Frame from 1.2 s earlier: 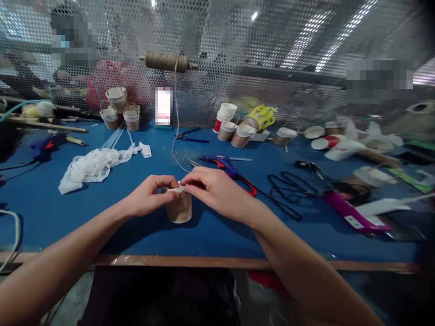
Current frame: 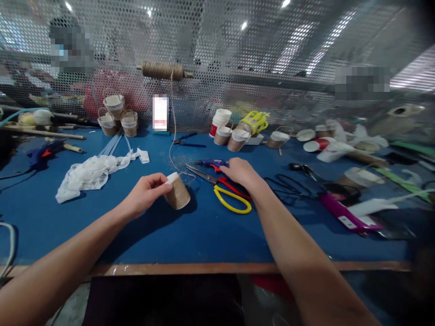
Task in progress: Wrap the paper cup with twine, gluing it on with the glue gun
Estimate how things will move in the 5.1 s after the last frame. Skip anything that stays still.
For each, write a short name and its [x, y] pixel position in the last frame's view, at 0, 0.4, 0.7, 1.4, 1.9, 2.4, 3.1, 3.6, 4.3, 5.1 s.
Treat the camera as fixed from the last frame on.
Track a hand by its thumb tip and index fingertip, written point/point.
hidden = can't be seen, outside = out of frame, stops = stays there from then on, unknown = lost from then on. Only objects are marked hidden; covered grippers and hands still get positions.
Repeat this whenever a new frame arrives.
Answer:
blue hot glue gun: [217, 166] [216, 165] [225, 153] [216, 181] [220, 181] [217, 184] [218, 186] [216, 191] [220, 182] [220, 180]
left hand: [172, 185]/[168, 190] [171, 194]/[163, 200] [169, 185]/[165, 191] [171, 184]/[169, 191] [172, 185]/[169, 192] [173, 186]/[171, 192] [172, 187]/[170, 190] stops
right hand: [219, 165]/[223, 168] [217, 166]/[219, 167] [220, 163]/[223, 166] [205, 191]/[205, 193] [209, 189]/[207, 195] [208, 198]/[202, 196] [219, 199]/[202, 198] [210, 201]/[202, 199] [211, 189]/[211, 196] [212, 189]/[214, 198]

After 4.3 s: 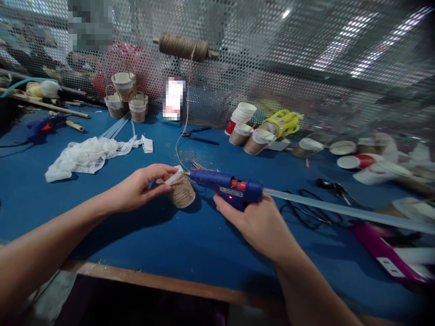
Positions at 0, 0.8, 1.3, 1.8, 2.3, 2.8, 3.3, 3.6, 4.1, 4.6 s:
blue hot glue gun: [232, 188] [232, 187] [232, 188] [231, 191] [228, 193] [224, 199] [227, 196] [232, 189] stops
left hand: [170, 186]/[175, 183] [170, 186]/[173, 186] [170, 186]/[173, 186] [170, 186]/[172, 188] stops
right hand: [219, 195]/[216, 203] [219, 196]/[221, 207] [217, 196]/[219, 206] [216, 198]/[220, 209] [215, 204]/[213, 205] [213, 211]/[204, 207] [216, 210]/[207, 204] [219, 198]/[213, 203] [219, 192]/[219, 202] [219, 194]/[219, 204]

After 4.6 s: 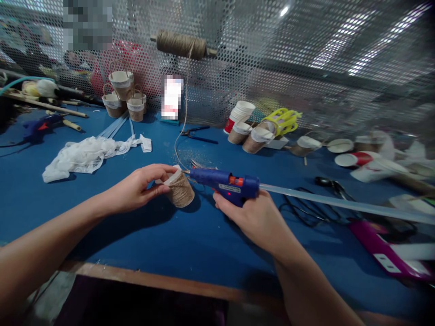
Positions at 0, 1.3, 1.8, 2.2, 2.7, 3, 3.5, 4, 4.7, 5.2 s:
twine-wrapped paper cup: [179, 188] [179, 189] [179, 190] [179, 191] [180, 189] [180, 189] [180, 189] [180, 191] [181, 201] [184, 216]
blue hot glue gun: [230, 185] [227, 192] [226, 193] [222, 195] [231, 188] [232, 182] [232, 172] [237, 158] [235, 168] [235, 168]
left hand: [170, 186]/[168, 188] [170, 186]/[168, 189] [170, 186]/[168, 189] [170, 186]/[168, 190] [170, 186]/[168, 188] [170, 187]/[168, 189] [169, 186]/[167, 189] [170, 187]/[166, 190] [174, 194]/[170, 197] [177, 207]/[174, 211]
right hand: [217, 192]/[218, 202] [213, 203]/[210, 202] [212, 206]/[209, 204] [211, 209]/[207, 204] [215, 197]/[218, 206] [217, 192]/[221, 203] [218, 183]/[217, 190] [233, 158]/[235, 168] [193, 191]/[199, 194] [202, 186]/[205, 192]

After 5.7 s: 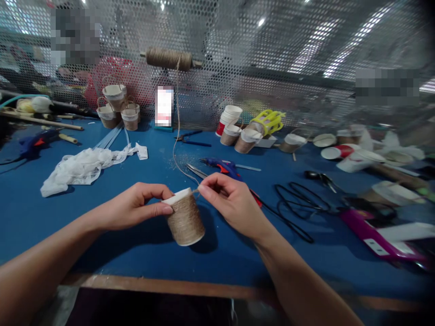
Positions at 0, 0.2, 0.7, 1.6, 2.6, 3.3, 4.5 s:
twine-wrapped paper cup: [185, 218] [184, 221] [183, 235] [173, 223] [174, 214] [179, 225] [181, 207]
jute twine strand: [174, 149] [175, 148] [176, 150] [173, 151] [172, 152] [169, 149] [168, 143]
left hand: [173, 209]/[173, 214] [172, 210]/[172, 216] [172, 216]/[168, 222] [179, 217]/[174, 216] [177, 214]/[173, 215] [177, 214]/[173, 215] [177, 200]/[169, 202]
right hand: [199, 187]/[201, 191] [198, 189]/[196, 188] [194, 202]/[186, 201] [186, 202]/[180, 201] [182, 209]/[179, 213] [185, 182]/[175, 174] [219, 160]/[218, 158]

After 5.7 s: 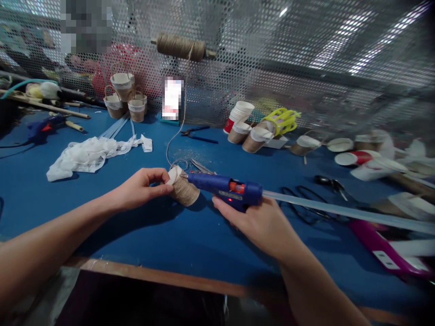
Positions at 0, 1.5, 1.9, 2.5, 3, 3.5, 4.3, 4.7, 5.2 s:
right hand: [215, 202]/[214, 204] [215, 199]/[214, 206] [217, 197]/[215, 206] [220, 202]/[216, 205] [221, 203]/[212, 203] [231, 202]/[213, 200] [225, 194]/[218, 202] [231, 206]/[214, 205] [231, 202]/[216, 201]

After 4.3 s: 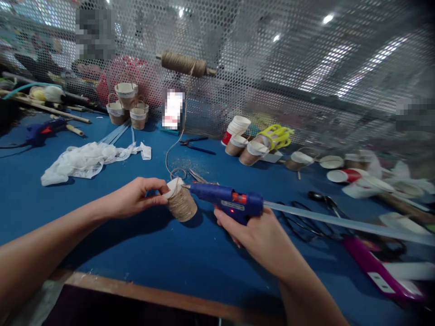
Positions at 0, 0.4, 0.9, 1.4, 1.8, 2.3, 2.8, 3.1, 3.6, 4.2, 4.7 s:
blue hot glue gun: [232, 200] [234, 201] [232, 204] [231, 203] [225, 210] [231, 196] [233, 197] [236, 200] [235, 199] [230, 206] [232, 203]
right hand: [221, 208]/[213, 215] [226, 219]/[209, 218] [226, 216]/[212, 213] [227, 222]/[210, 215] [225, 224]/[207, 221] [218, 204]/[223, 220] [216, 207]/[225, 220] [216, 209]/[227, 223] [217, 209]/[229, 223] [214, 216]/[223, 232] [214, 214]/[223, 229]

